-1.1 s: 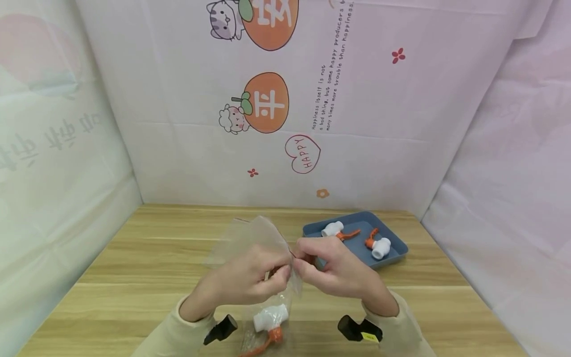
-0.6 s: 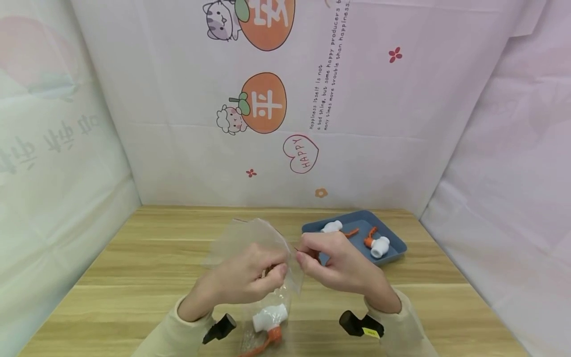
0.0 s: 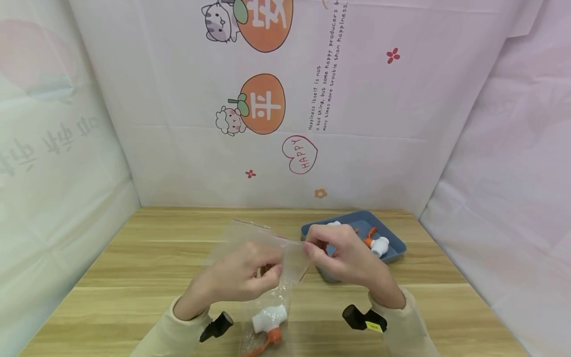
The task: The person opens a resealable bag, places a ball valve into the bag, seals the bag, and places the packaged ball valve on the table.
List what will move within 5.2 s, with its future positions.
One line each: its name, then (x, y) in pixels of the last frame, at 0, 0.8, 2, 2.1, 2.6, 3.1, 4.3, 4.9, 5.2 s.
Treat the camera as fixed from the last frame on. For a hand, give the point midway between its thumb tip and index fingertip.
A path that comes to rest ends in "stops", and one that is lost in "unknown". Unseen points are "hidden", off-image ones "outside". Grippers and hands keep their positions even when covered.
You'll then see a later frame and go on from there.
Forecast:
clear resealable plastic bag: (278, 256) (280, 257) (280, 228) (278, 221) (277, 207) (283, 213) (289, 241) (287, 241) (283, 242)
left hand: (278, 271) (279, 283) (271, 262) (262, 255) (259, 217) (264, 224) (295, 245) (289, 238) (290, 240)
right hand: (315, 252) (304, 245) (322, 221) (323, 219) (319, 214) (323, 218) (324, 217) (318, 221) (316, 223)

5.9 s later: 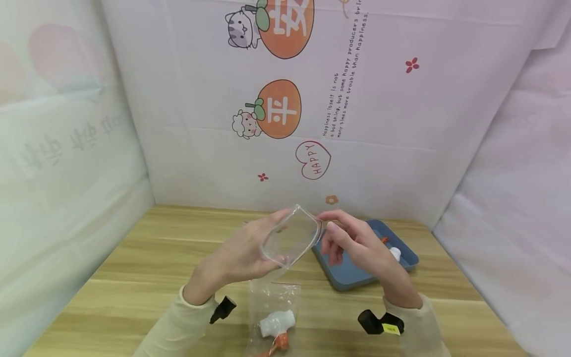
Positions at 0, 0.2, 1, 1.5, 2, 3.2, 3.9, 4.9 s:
white ball valve with orange handle: (393, 252) (393, 252) (393, 252) (393, 252) (383, 259) (383, 256) (384, 257) (367, 226)
right hand: (327, 226) (329, 227) (356, 235) (370, 239) (385, 247) (385, 254) (387, 255) (372, 224)

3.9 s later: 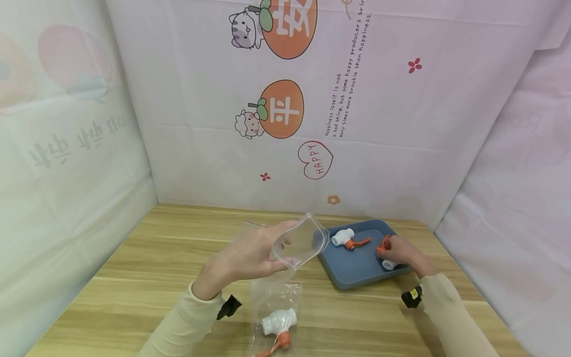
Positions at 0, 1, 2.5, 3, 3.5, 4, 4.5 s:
clear resealable plastic bag: (289, 252) (288, 251) (295, 263) (293, 267) (291, 277) (287, 282) (288, 286)
white ball valve with orange handle: (386, 256) (370, 225) (357, 215) (348, 228) (334, 235) (312, 242) (320, 248)
left hand: (305, 244) (304, 243) (310, 255) (314, 255) (318, 256) (320, 262) (323, 264)
right hand: (389, 255) (374, 224) (337, 217) (331, 222) (318, 237) (310, 248) (311, 252)

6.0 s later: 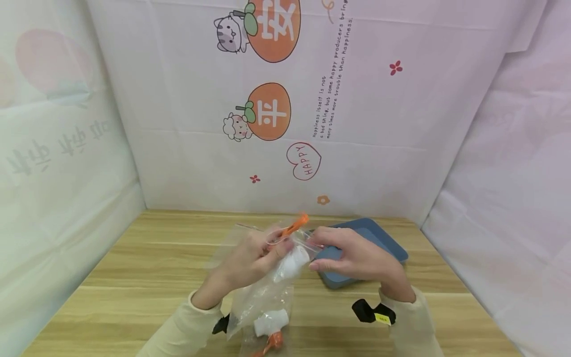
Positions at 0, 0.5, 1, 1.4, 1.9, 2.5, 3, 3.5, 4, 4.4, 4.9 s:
clear resealable plastic bag: (272, 281) (285, 282) (300, 271) (309, 267) (297, 266) (285, 267) (305, 272) (318, 273) (321, 269) (317, 264) (294, 258)
white ball valve with orange handle: (287, 254) (291, 277) (297, 287) (312, 283) (295, 284) (276, 291) (303, 292) (319, 298) (319, 289) (308, 283) (280, 277)
left hand: (301, 242) (304, 253) (301, 239) (314, 249) (302, 250) (290, 252) (299, 254) (307, 250) (308, 258) (305, 250) (292, 236)
right hand: (315, 261) (330, 263) (326, 252) (321, 250) (321, 255) (323, 272) (334, 264) (342, 251) (345, 241) (343, 243) (338, 245)

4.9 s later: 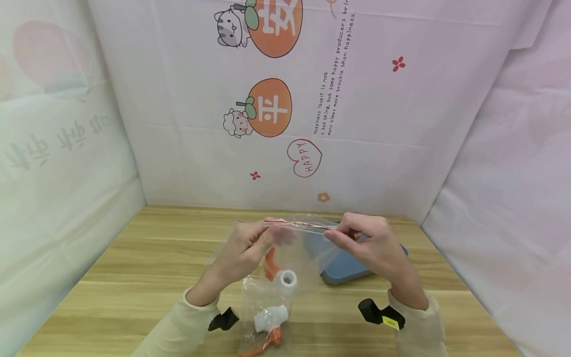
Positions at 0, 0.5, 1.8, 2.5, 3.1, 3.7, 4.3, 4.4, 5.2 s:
clear resealable plastic bag: (294, 255) (288, 259) (300, 279) (293, 285) stops
white ball valve with orange handle: (280, 274) (272, 275) (296, 298) (275, 302) (283, 308) stops
left hand: (292, 233) (290, 236) (295, 257) stops
right hand: (339, 243) (324, 237) (319, 257) (314, 265) (302, 267) stops

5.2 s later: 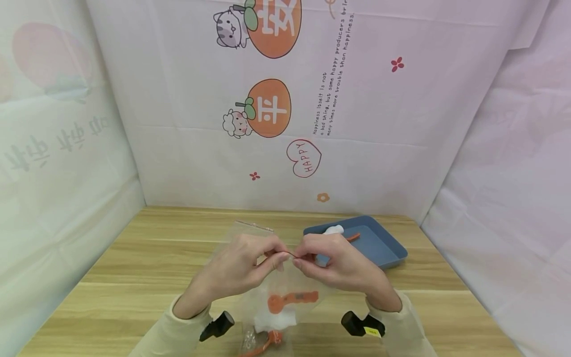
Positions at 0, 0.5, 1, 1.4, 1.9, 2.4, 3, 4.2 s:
clear resealable plastic bag: (290, 286) (291, 285) (291, 287) (288, 287) (288, 286) (284, 283) (282, 282) (279, 280)
white ball valve with orange handle: (280, 307) (286, 305) (285, 309) (282, 306) (281, 306) (278, 304) (275, 302) (270, 299)
left hand: (294, 261) (295, 261) (296, 262) (294, 262) (290, 259) (286, 255) (283, 252) (276, 246)

